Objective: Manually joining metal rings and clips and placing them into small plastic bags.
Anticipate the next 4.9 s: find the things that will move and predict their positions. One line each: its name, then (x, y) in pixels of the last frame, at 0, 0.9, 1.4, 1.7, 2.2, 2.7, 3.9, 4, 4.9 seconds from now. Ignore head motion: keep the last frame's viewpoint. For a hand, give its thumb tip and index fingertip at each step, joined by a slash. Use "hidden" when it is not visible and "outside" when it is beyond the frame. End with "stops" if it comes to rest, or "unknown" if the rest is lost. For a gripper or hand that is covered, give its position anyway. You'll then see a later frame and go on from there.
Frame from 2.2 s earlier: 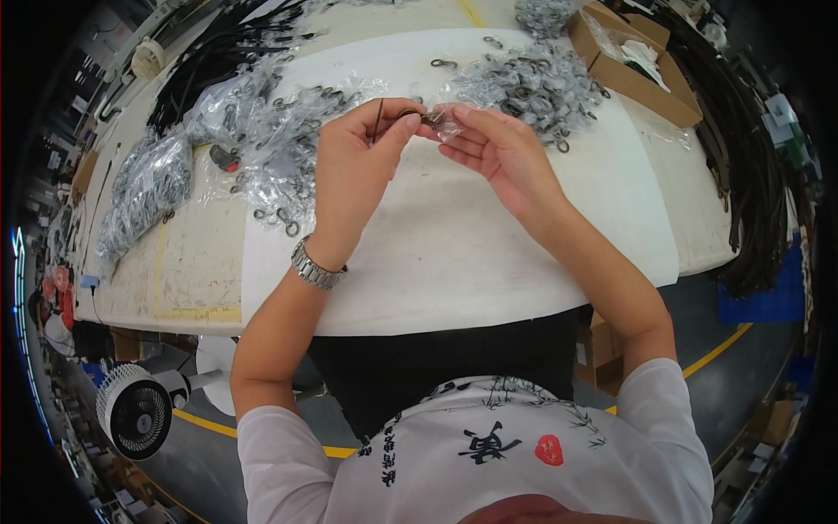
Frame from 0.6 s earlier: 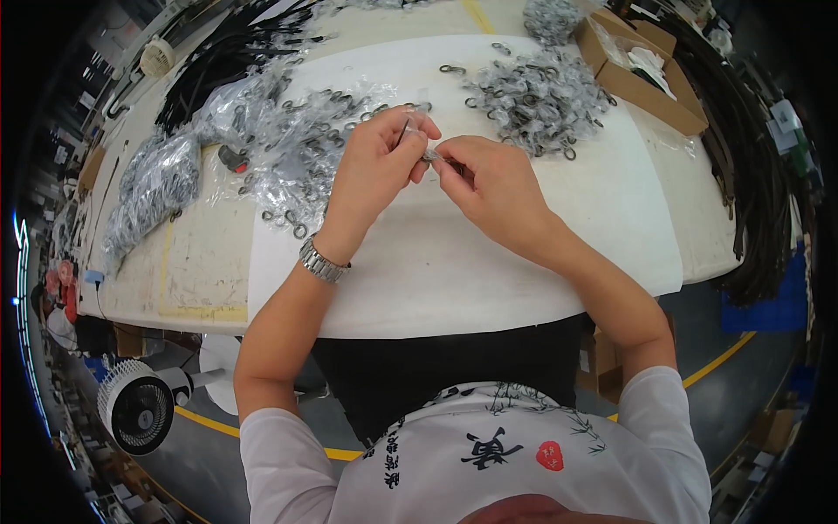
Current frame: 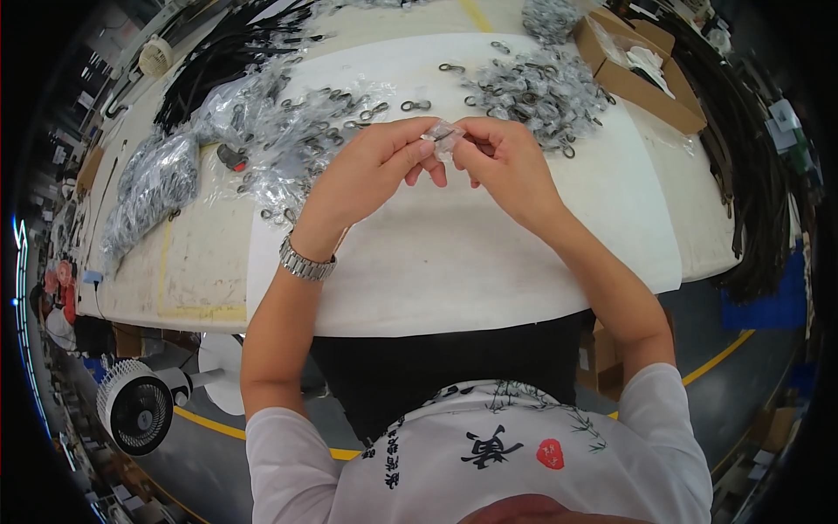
thin awl with yellow handle: (441, 138) (397, 125) (377, 121) (384, 118) (384, 122) (388, 125) (406, 139) (398, 131) (375, 129)
metal swivel clip: hidden hidden hidden (420, 154) (432, 142) (441, 129) (446, 144) (430, 126) (433, 122)
small clear plastic bag: hidden hidden (406, 136) (426, 134) (421, 137) (440, 141) (457, 133) (463, 123) (460, 123)
left hand: (433, 143)/(455, 128) (364, 155)/(358, 144) (392, 132)/(388, 130) (417, 127)/(412, 128) (413, 119)/(408, 115) (423, 121)/(415, 139) (445, 148)/(450, 148) (437, 138)/(441, 137) (418, 117)/(416, 119)
right hand: (452, 141)/(453, 156) (459, 132)/(437, 133) (446, 148)/(440, 133) (428, 158)/(423, 140) (434, 155)/(431, 116) (458, 115)/(451, 127) (473, 106)/(447, 119) (481, 99)/(454, 112) (479, 101)/(451, 112)

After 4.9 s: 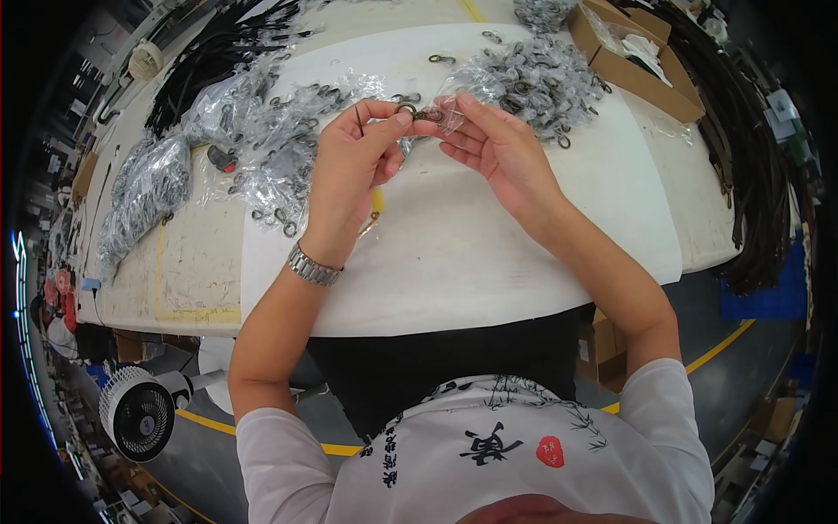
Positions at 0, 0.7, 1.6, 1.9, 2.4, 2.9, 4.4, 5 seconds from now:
thin awl with yellow handle: (361, 124) hidden hidden (357, 119) hidden hidden (410, 148) (380, 128)
metal swivel clip: (422, 115) (442, 123) (437, 121) (438, 132) (429, 148) (422, 143) hidden hidden
small clear plastic bag: (449, 115) (460, 106) (444, 112) (446, 99) (409, 121) (392, 128) hidden hidden
left hand: (405, 111)/(404, 113) (430, 132)/(425, 143) (431, 128)/(429, 137) (410, 108)/(413, 119) (425, 128)/(424, 126) (372, 106)/(384, 101) (401, 160)/(393, 146) (408, 136)/(413, 124)
right hand: (468, 92)/(440, 104) (482, 90)/(453, 97) (455, 107)/(431, 108) (451, 112)/(434, 101) (427, 151)/(415, 155) (433, 146)/(429, 153) (468, 98)/(450, 100) (431, 142)/(434, 129)

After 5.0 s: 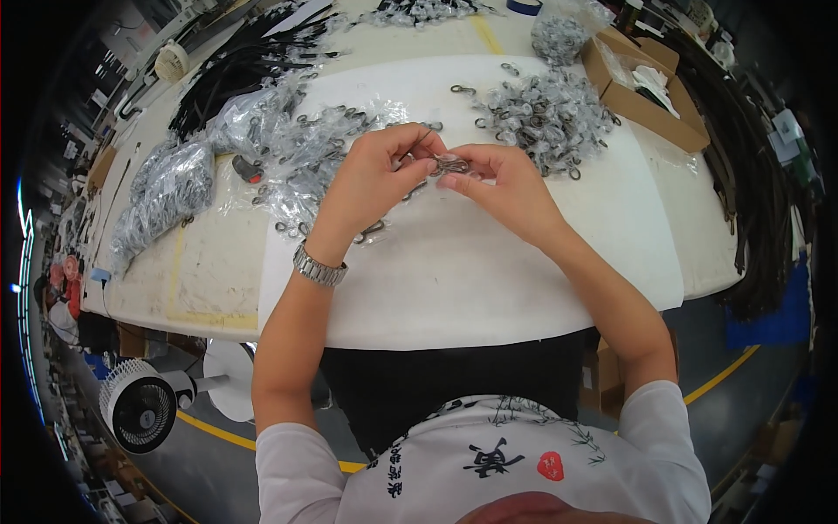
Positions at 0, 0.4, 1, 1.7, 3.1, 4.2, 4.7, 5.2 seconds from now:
metal swivel clip: (450, 165) (451, 163) (450, 160) (470, 148) (455, 157) (455, 173) (454, 165) (444, 171)
small clear plastic bag: (448, 170) (456, 200) (450, 189) (464, 173) (474, 141) (450, 151) (429, 141) (432, 147)
left hand: (431, 163)/(437, 152) (443, 162)/(431, 179) (439, 152)/(424, 164) (436, 146)/(434, 157) (443, 148)/(450, 150) (444, 149)/(448, 157) (448, 152)/(446, 152) (436, 147)/(439, 152)
right hand: (453, 169)/(456, 158) (451, 176)/(453, 190) (458, 162)/(447, 184) (466, 149)/(456, 168) (495, 121)/(473, 129) (463, 148)/(448, 137) (452, 166)/(444, 184) (456, 167)/(457, 195)

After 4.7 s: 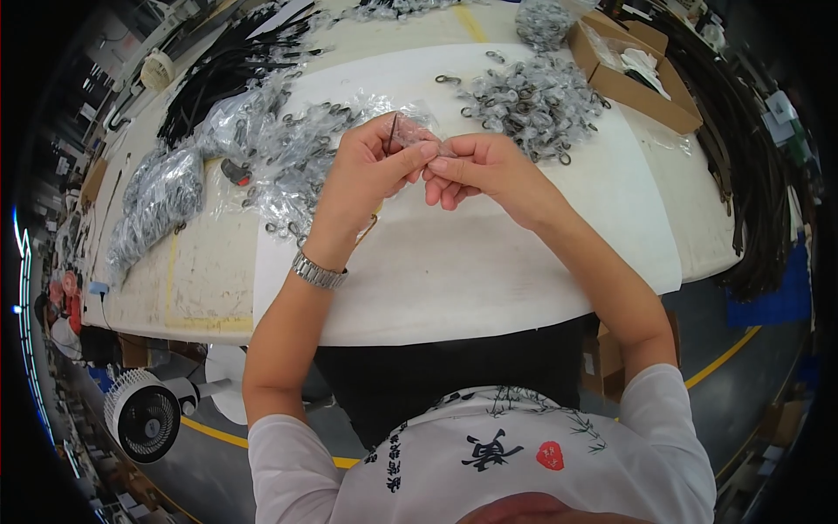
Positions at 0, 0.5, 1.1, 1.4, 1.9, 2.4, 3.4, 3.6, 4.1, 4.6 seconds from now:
thin awl with yellow handle: (390, 138) (382, 137) (408, 150) (434, 145) hidden hidden (406, 141) (404, 150) (420, 155) (414, 148)
metal swivel clip: (439, 156) (428, 162) (430, 156) (432, 148) (465, 113) hidden hidden hidden hidden hidden
small clear plastic bag: (412, 134) (415, 139) (413, 159) (433, 156) hidden hidden hidden hidden hidden hidden
metal swivel clip: hidden hidden hidden hidden hidden (412, 166) (441, 156) (439, 174) (448, 137) (444, 163)
small clear plastic bag: hidden hidden hidden hidden hidden hidden (441, 171) (447, 190) (447, 144) (458, 136)
left hand: (432, 143)/(431, 143) (419, 139)/(423, 144) (407, 152)/(433, 135) (428, 158)/(448, 139) (406, 140)/(417, 139) (406, 174)/(401, 164) (427, 144)/(425, 154) (430, 152)/(418, 166) (452, 149)/(455, 161) (447, 157)/(454, 160)
right hand: (437, 157)/(430, 176) (440, 158)/(443, 186) (441, 161)/(448, 183) (446, 151)/(447, 175) (480, 109)/(462, 123) (474, 126)/(460, 124) (443, 155)/(431, 181) (435, 166)/(426, 189) (460, 117)/(434, 133) (474, 109)/(444, 124)

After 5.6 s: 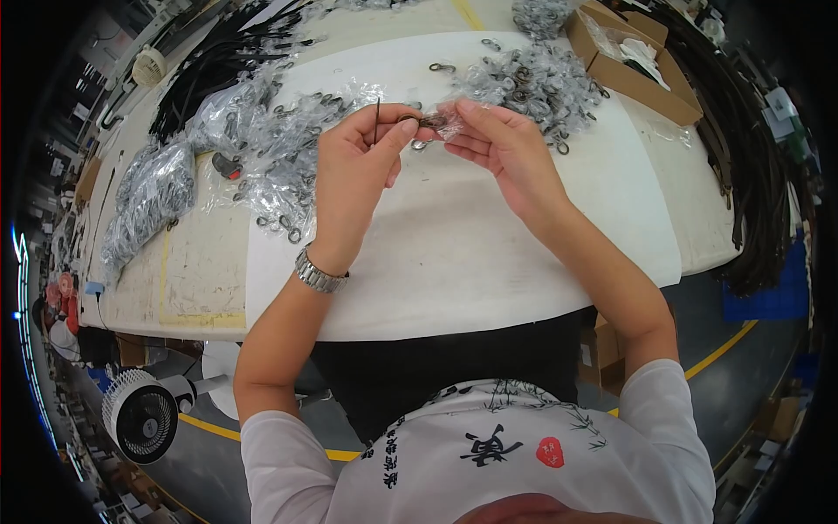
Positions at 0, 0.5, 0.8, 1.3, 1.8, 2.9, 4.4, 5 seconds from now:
thin awl with yellow handle: (376, 126) (392, 140) (390, 123) (398, 135) hidden (394, 144) (370, 116) (383, 125)
metal swivel clip: (424, 122) (444, 127) (433, 156) (424, 152) (425, 140) hidden hidden hidden
small clear plastic bag: (446, 122) (434, 118) (423, 111) (403, 136) (403, 127) hidden hidden hidden
metal swivel clip: hidden hidden hidden hidden hidden (394, 133) (425, 129) (435, 145)
left hand: (417, 121)/(421, 119) (430, 134)/(428, 148) (410, 118)/(421, 131) (420, 129)/(419, 128) (399, 131)/(419, 119) (395, 148)/(387, 132) (400, 115)/(410, 127) (417, 120)/(422, 131)
right hand: (471, 100)/(447, 109) (451, 119)/(429, 115) (438, 133)/(415, 120) (426, 160)/(429, 165) (436, 146)/(430, 167) (486, 96)/(458, 99) (440, 133)/(433, 146) (445, 132)/(439, 133)

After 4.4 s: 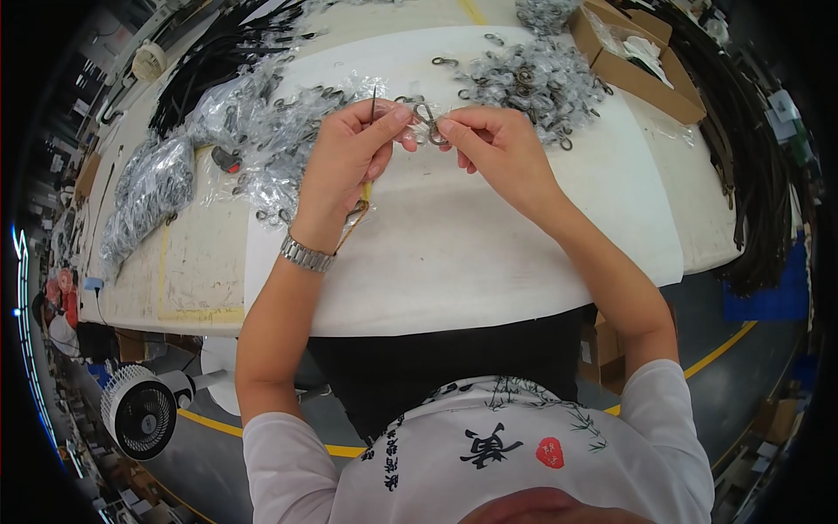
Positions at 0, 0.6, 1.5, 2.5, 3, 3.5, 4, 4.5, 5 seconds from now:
thin awl with yellow handle: (373, 109) (386, 118) (397, 129) (383, 118) (381, 121) (394, 132) (372, 104) (391, 123) (318, 97)
metal swivel clip: (428, 122) (439, 138) (439, 130) (433, 125) (432, 124) (448, 121) (439, 127) (432, 157) (421, 137)
small clear plastic bag: (422, 131) (420, 142) (436, 138) (456, 117) (458, 114) (448, 114) (438, 105) (403, 123) (402, 125)
left hand: (403, 108)/(414, 121) (421, 113)/(425, 124) (431, 137)/(438, 134) (423, 120)/(431, 117) (420, 122)/(428, 121) (431, 129)/(427, 136) (410, 106)/(416, 129) (424, 128)/(418, 134) (345, 91)/(361, 84)
right hand: (444, 126)/(437, 139) (449, 126)/(443, 127) (449, 115)/(432, 118) (477, 92)/(450, 106) (479, 90)/(450, 100) (471, 102)/(442, 106) (453, 109)/(436, 98) (431, 146)/(419, 149) (436, 138)/(430, 145)

